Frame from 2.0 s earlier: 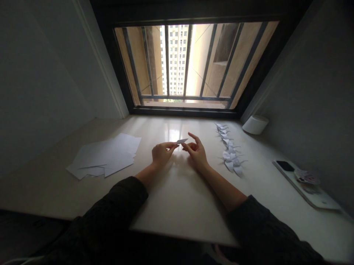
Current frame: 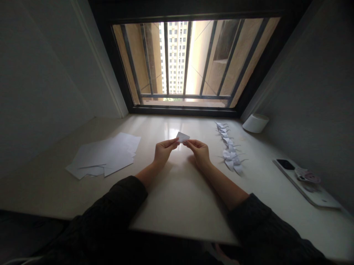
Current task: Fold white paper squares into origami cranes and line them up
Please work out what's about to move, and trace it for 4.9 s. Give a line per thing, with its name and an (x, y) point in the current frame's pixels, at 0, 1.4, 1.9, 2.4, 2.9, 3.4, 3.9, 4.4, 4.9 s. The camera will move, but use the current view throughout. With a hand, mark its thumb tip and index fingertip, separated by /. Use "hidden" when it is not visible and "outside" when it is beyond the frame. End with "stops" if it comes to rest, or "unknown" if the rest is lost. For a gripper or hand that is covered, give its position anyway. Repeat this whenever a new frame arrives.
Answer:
white folded origami paper: (183, 138) (182, 137) (183, 138) (181, 140) (182, 140) (180, 142) (178, 143) (180, 145) (177, 143)
left hand: (179, 143)/(178, 138) (178, 142)/(177, 137) (180, 143)/(178, 138) (180, 144)/(178, 139) (180, 144)/(178, 139) (182, 148)/(175, 136) (183, 148)/(181, 143) (180, 145)/(180, 147) (176, 141)/(179, 143)
right hand: (185, 142)/(186, 141) (186, 142)/(186, 141) (186, 142)/(187, 142) (185, 143)/(187, 142) (185, 143)/(190, 142) (185, 143)/(191, 144) (185, 144)/(186, 143) (184, 144)/(181, 143) (180, 148)/(179, 144)

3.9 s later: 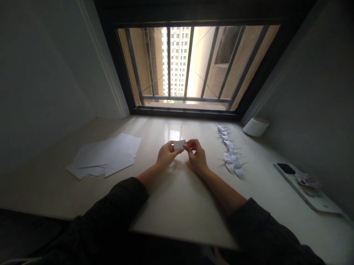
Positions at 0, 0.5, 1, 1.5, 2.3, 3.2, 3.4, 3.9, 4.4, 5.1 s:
left hand: (185, 150)/(182, 145) (182, 147)/(182, 149) (178, 142)/(180, 144) (177, 141)/(180, 144) (180, 144)/(177, 145) (180, 144)/(176, 144) (180, 144)/(176, 145) (180, 144)/(176, 146) (181, 144)/(176, 146) (181, 145)/(172, 142)

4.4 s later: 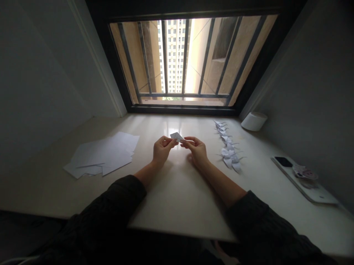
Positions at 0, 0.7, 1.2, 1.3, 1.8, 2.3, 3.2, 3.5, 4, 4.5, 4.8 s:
right hand: (183, 141)/(185, 139) (184, 141)/(187, 140) (183, 142)/(185, 140) (183, 142)/(184, 138) (179, 145)/(180, 146) (181, 143)/(178, 145) (179, 144)/(179, 140) (180, 144)/(180, 140) (182, 142)/(181, 139) (178, 146)/(181, 137) (180, 145)/(178, 144)

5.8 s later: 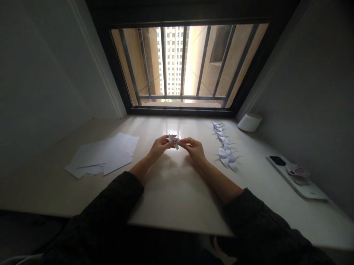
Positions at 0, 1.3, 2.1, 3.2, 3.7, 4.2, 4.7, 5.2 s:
left hand: (176, 142)/(177, 137) (177, 147)/(178, 145) (175, 147)/(175, 145) (173, 145)/(174, 136) (174, 144)/(174, 138) (174, 144)/(175, 136) (177, 146)/(177, 138) (179, 149)/(180, 139)

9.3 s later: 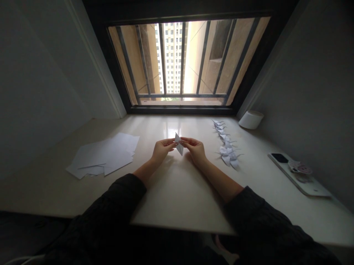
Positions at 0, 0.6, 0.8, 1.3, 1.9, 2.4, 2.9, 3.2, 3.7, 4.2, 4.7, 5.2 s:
left hand: (178, 143)/(177, 139) (176, 141)/(177, 142) (175, 139)/(176, 141) (174, 138)/(175, 140) (169, 135)/(170, 136) (169, 134)/(170, 135) (176, 140)/(176, 140) (175, 139)/(176, 139) (171, 135)/(176, 138) (172, 136)/(173, 136) (168, 134)/(169, 135) (176, 139)/(176, 141)
right hand: (181, 142)/(181, 138) (180, 142)/(179, 137) (179, 143)/(178, 147) (177, 145)/(177, 148) (174, 147)/(175, 151) (175, 147)/(175, 151) (175, 146)/(174, 148) (175, 146)/(174, 149) (175, 147)/(175, 150) (174, 147)/(175, 152) (173, 148)/(173, 151) (179, 142)/(178, 146)

